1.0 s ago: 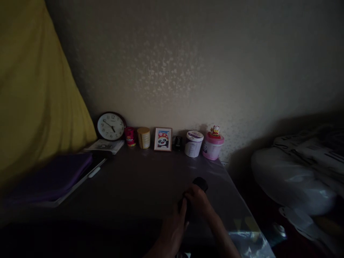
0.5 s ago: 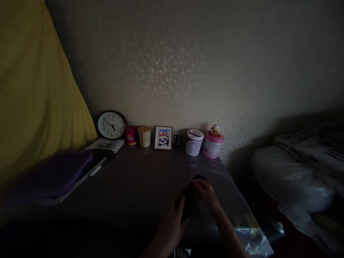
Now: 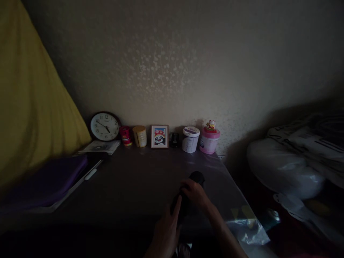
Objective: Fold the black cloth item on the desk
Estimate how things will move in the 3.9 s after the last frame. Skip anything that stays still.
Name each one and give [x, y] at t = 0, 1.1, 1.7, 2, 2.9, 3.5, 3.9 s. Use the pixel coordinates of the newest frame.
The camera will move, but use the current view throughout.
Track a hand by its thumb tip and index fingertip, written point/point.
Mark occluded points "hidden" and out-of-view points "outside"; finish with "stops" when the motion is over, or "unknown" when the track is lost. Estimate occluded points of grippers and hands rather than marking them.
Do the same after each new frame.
black folding umbrella: [187, 196] [186, 196] [181, 193] [175, 179] [185, 173] [187, 180] [188, 184]
left hand: [174, 224]/[179, 198] [176, 214]/[173, 198] [160, 209]/[161, 186] [168, 204]/[167, 205] [172, 198]/[166, 209] unknown
right hand: [184, 188]/[180, 183] [213, 189]/[210, 187] [213, 190]/[209, 188] [215, 190]/[209, 187] [219, 181]/[212, 178] unknown

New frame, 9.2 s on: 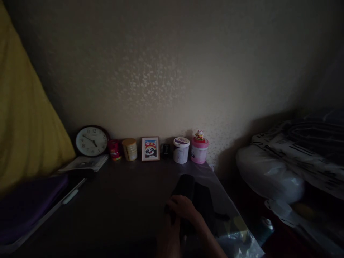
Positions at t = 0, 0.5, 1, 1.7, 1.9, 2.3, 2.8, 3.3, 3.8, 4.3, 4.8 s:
right hand: [169, 200]/[170, 207] [179, 205]/[174, 208] [181, 181]/[178, 183] [209, 190]/[208, 187] [211, 201]/[211, 200] [208, 202]/[207, 202] [188, 186]/[187, 183] [175, 191]/[175, 188] [173, 195]/[170, 200] [178, 193]/[175, 193] [177, 189]/[174, 190]

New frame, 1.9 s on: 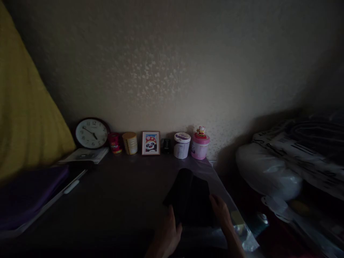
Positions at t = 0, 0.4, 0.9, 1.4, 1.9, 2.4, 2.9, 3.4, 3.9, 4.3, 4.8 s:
left hand: [178, 224]/[170, 206] [177, 226]/[170, 207] [176, 225]/[170, 206] [175, 224]/[170, 206] [179, 224]/[173, 198] [176, 227]/[172, 201] [176, 227]/[171, 202] [178, 223]/[170, 204] [176, 222]/[168, 205] stops
right hand: [211, 196]/[210, 195] [207, 197]/[206, 197] [188, 181]/[188, 178] [175, 185]/[175, 182] [173, 189]/[170, 194] [178, 188]/[175, 187] [177, 183]/[174, 184] [205, 184]/[204, 183] [203, 190]/[200, 191] [202, 189]/[200, 191] [189, 180]/[189, 177]

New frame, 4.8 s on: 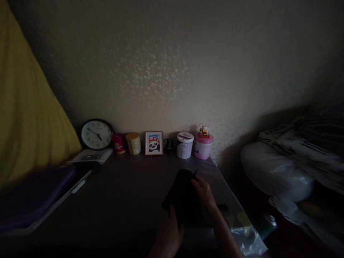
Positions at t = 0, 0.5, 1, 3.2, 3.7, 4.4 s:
black folding umbrella: [185, 199] [185, 199] [185, 198] [190, 196] [192, 201] [192, 201]
left hand: [180, 225]/[172, 206] [178, 225]/[172, 205] [182, 227]/[175, 199] [172, 211]/[173, 232] [182, 227]/[176, 214] [182, 227]/[173, 210]
right hand: [193, 180]/[193, 177] [177, 183]/[178, 180] [175, 186]/[173, 189] unknown

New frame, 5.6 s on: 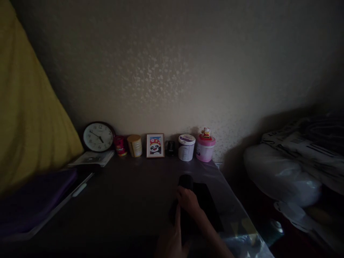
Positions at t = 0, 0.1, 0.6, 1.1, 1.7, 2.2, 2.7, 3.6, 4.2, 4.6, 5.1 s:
left hand: [187, 243]/[178, 208] [185, 243]/[178, 208] [182, 243]/[176, 210] [183, 240]/[175, 213] [184, 238]/[174, 214] [181, 241]/[174, 214] [183, 237]/[172, 212] [183, 241]/[175, 211] [182, 241]/[175, 211] [182, 236]/[173, 211] [182, 235]/[172, 213]
right hand: [178, 191]/[176, 193] [178, 194]/[175, 195] [182, 188]/[176, 189] [211, 186]/[209, 185] [206, 196]/[205, 194] [182, 188]/[182, 182] [179, 192]/[177, 192] [180, 189]/[175, 191] [177, 195]/[174, 198] [210, 186]/[207, 188] [206, 196]/[204, 196]

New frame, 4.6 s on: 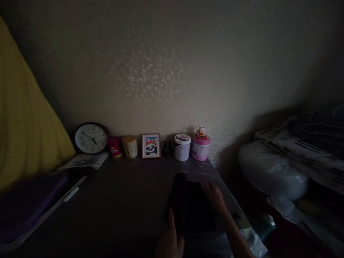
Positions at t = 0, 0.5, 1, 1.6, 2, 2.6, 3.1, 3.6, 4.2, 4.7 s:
black folding umbrella: [187, 205] [186, 205] [184, 204] [183, 203] [183, 205] [182, 203] [182, 203] [183, 203] [181, 203] [180, 203]
right hand: [206, 184]/[204, 186] [202, 194]/[201, 194] [189, 185]/[187, 184] [173, 189]/[173, 185] [172, 194]/[171, 197] [177, 203]/[171, 202] [184, 174]/[182, 173] [197, 191]/[193, 188] [196, 192]/[195, 191] [184, 187]/[183, 182]

